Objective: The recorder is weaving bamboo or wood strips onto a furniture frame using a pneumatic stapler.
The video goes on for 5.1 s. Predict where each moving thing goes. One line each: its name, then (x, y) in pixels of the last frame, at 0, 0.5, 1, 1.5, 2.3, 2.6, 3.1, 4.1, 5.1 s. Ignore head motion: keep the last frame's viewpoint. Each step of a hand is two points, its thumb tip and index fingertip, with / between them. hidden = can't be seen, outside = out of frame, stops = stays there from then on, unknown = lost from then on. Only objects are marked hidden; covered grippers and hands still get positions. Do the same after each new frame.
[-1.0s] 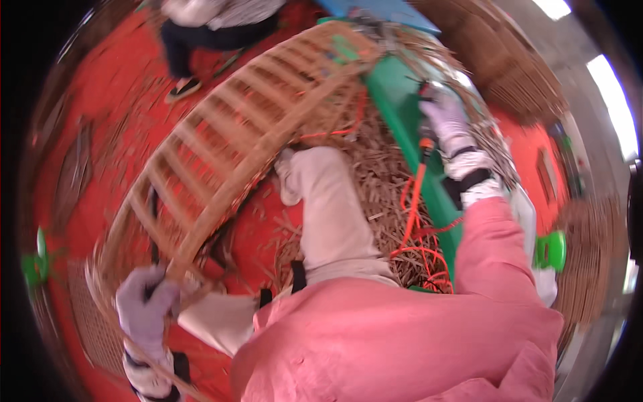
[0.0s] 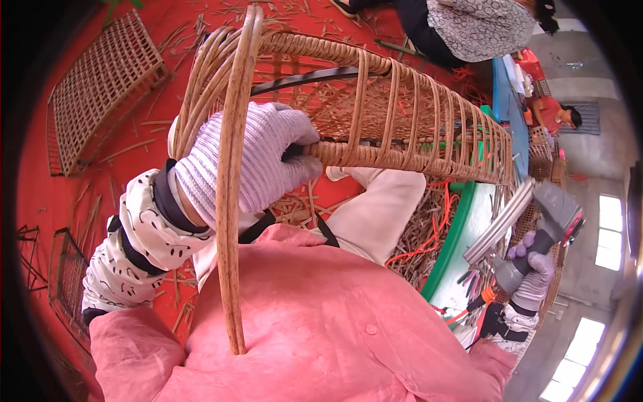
gray pneumatic stapler: (543, 233) (486, 210) (454, 205) (470, 221) (477, 226) stops
woven wicker furniture frame: (372, 116) (349, 91) (344, 93) (366, 99) (421, 120) (421, 130) (387, 103) (374, 89) (387, 103)
long brown weaving strip: (231, 161) (231, 161) (231, 161) (231, 161) (231, 161) (231, 161) (231, 161) (231, 161) (272, 123)
left hand: (308, 169)/(309, 139) (316, 168)/(313, 147) (325, 171)/(322, 153) (317, 163)/(319, 135) (296, 92)/(278, 107) (287, 112)/(266, 114) (293, 130)/(320, 114) (337, 117)/(316, 118) outside
right hand: (532, 254)/(534, 233) (455, 269)/(446, 255) (434, 300)/(432, 255) (440, 285)/(445, 266) (498, 237)/(490, 239) (465, 275)/(477, 276) (464, 276)/(459, 283) (373, 155)/(389, 124) (472, 267)/(482, 268)

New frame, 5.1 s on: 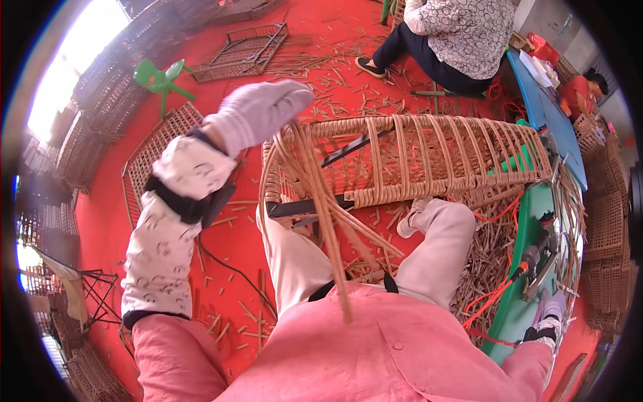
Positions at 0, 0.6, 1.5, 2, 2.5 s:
woven wicker furniture frame: (412, 161) (412, 161) (412, 161) (429, 148) (407, 160)
long brown weaving strip: (320, 201) (255, 198) (416, 148) (398, 135) (354, 137)
left hand: (294, 97)/(296, 91) (319, 116)/(313, 115) (341, 151)/(345, 154) (345, 197)/(353, 184) (350, 192)/(351, 180)
right hand: (544, 291)/(555, 289) (516, 202)/(525, 184) (391, 222)/(374, 221) (373, 179)/(361, 173) (354, 235)/(344, 211)

